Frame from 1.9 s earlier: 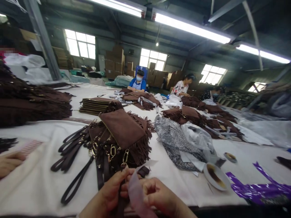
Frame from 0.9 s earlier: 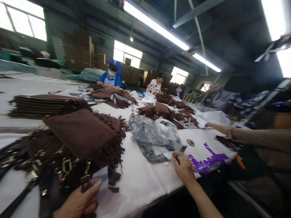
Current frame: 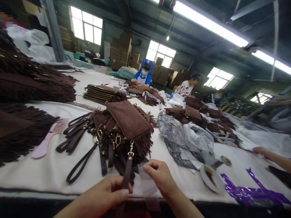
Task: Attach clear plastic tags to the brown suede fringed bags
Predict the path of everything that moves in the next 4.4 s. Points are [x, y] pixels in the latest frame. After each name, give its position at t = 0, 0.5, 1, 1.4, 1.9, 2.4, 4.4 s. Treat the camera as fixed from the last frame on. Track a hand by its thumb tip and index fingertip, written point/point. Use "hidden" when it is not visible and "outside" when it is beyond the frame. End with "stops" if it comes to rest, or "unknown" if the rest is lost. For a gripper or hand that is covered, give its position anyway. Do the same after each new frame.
long clear plastic sleeve: [148, 185] [143, 195] [144, 192] [143, 195] [143, 191] [147, 195] [130, 160]
left hand: [131, 191]/[131, 193] [134, 161]/[131, 168] [136, 164]/[136, 168] [136, 164]/[133, 171] [140, 171]/[131, 180] [138, 145]/[137, 145] [129, 140]/[126, 140]
right hand: [144, 168]/[144, 172] [140, 180]/[139, 183] [142, 180]/[140, 182] [141, 180]/[139, 183] [138, 179]/[136, 178] [142, 165]/[139, 174] [127, 161]/[126, 167]

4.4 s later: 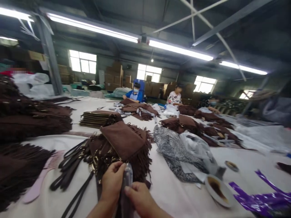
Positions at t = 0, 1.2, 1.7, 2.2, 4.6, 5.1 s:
brown suede fringed bag: [124, 139] hidden hidden [121, 144] [120, 142] [122, 145]
long clear plastic sleeve: [128, 185] hidden hidden [121, 185] [129, 184] [125, 188]

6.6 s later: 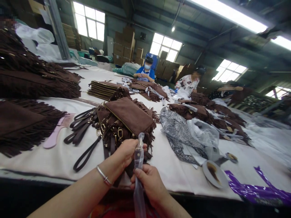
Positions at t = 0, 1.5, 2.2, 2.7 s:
long clear plastic sleeve: [139, 176] [128, 175] [113, 171] [119, 154]
left hand: [142, 140]/[144, 144] [135, 158]/[137, 161] [124, 153]/[122, 160] [122, 155]/[121, 164]
right hand: [136, 167]/[135, 174] [124, 168]/[122, 176] [130, 148]/[124, 144] [129, 144]/[124, 144]

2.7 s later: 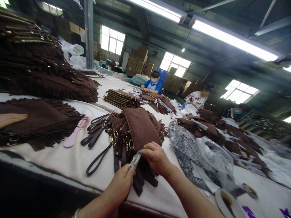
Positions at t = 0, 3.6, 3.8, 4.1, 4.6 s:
long clear plastic sleeve: [134, 163] hidden [139, 160] [136, 165] [85, 204]
right hand: [143, 155]/[139, 154] [248, 191]/[250, 194] [230, 182]/[228, 186] [159, 180]/[156, 186] [129, 170]/[131, 175]

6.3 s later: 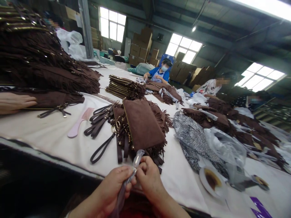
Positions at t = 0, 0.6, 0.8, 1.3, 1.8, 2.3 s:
long clear plastic sleeve: [130, 177] [135, 162] [135, 162] [136, 161] [132, 176] [138, 161]
left hand: [134, 170]/[135, 176] [134, 170]/[134, 183] [133, 168]/[135, 177] [130, 174]/[131, 179] [124, 180]/[130, 183] [138, 167]/[134, 183]
right hand: [139, 169]/[137, 163] [135, 171]/[131, 171] [134, 166]/[130, 170] [134, 165]/[136, 178] [137, 162]/[134, 175] [138, 164]/[137, 178]

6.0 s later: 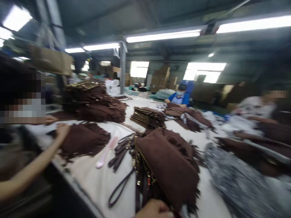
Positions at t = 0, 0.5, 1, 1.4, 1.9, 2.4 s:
brown suede fringed bag: [168, 168] [166, 165] [164, 162] stops

